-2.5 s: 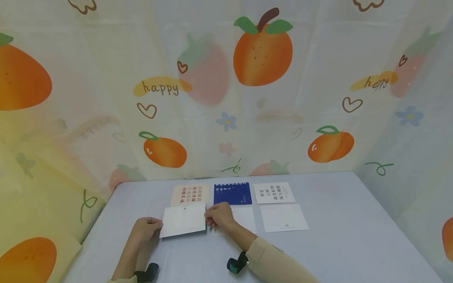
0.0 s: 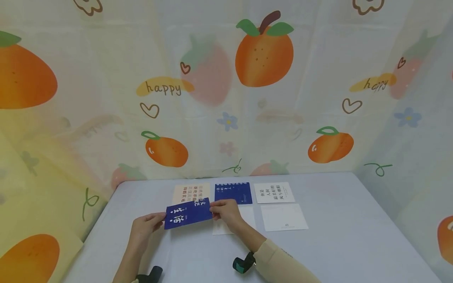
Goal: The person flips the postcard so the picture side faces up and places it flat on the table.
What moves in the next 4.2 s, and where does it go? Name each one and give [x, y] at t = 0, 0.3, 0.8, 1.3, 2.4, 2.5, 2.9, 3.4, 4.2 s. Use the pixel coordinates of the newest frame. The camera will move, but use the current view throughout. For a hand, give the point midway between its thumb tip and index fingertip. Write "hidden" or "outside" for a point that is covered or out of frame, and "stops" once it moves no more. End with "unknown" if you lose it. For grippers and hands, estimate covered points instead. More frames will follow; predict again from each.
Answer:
left hand: [162, 214] [162, 214] [161, 212] [163, 216] [161, 221] [162, 221] [162, 222] [163, 221] [198, 216]
right hand: [206, 206] [206, 208] [205, 210] [205, 212] [204, 220] [203, 220] [203, 223] [206, 220] [239, 210]

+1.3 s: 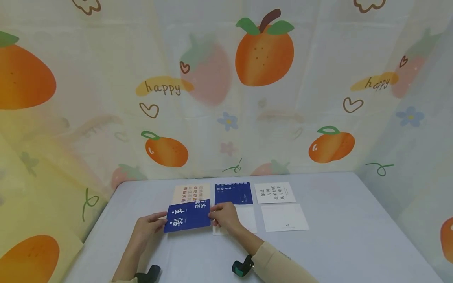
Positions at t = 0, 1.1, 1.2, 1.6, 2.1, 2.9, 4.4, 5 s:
left hand: [163, 216] [161, 221] [162, 221] [162, 223] [163, 221] [198, 217] [210, 218] [211, 218]
right hand: [205, 213] [204, 220] [204, 221] [204, 223] [206, 220] [239, 211] [250, 215] [250, 216]

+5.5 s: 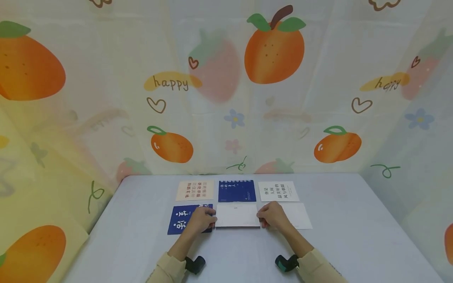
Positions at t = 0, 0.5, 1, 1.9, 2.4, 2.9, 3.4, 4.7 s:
red postcard with white back: [237, 215] [238, 215] [239, 211] [239, 207] [239, 206] [239, 204] [239, 207] [239, 215]
left hand: [212, 215] [213, 216] [213, 212] [214, 208] [214, 208] [212, 205] [213, 205] [214, 215]
right hand: [253, 215] [254, 213] [256, 210] [257, 205] [256, 204] [257, 203] [259, 203] [255, 212]

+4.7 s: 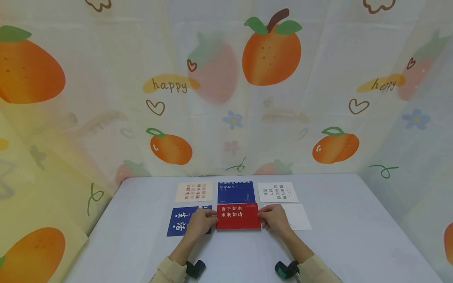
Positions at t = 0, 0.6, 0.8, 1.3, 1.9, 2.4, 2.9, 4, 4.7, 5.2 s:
left hand: [214, 216] [213, 218] [213, 217] [228, 212] [256, 213] [263, 218] [263, 216] [259, 214] stops
right hand: [254, 213] [253, 215] [257, 214] [271, 208] [298, 210] [301, 213] [301, 216] [299, 216] [299, 217] [298, 212]

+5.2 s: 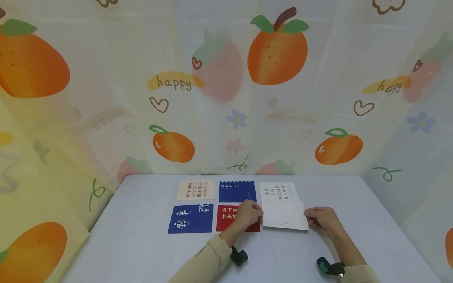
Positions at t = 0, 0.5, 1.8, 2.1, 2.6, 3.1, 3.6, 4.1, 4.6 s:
pale pink postcard with red characters and white back: [285, 215] [286, 210] [286, 206] [288, 209] [286, 209] [285, 209] [285, 211] [287, 215] [286, 218]
left hand: [258, 212] [260, 208] [260, 202] [261, 205] [259, 203] [258, 203] [259, 206] [261, 213] [263, 218]
right hand: [300, 213] [303, 208] [305, 203] [302, 206] [301, 208] [301, 208] [302, 210] [303, 214] [302, 217]

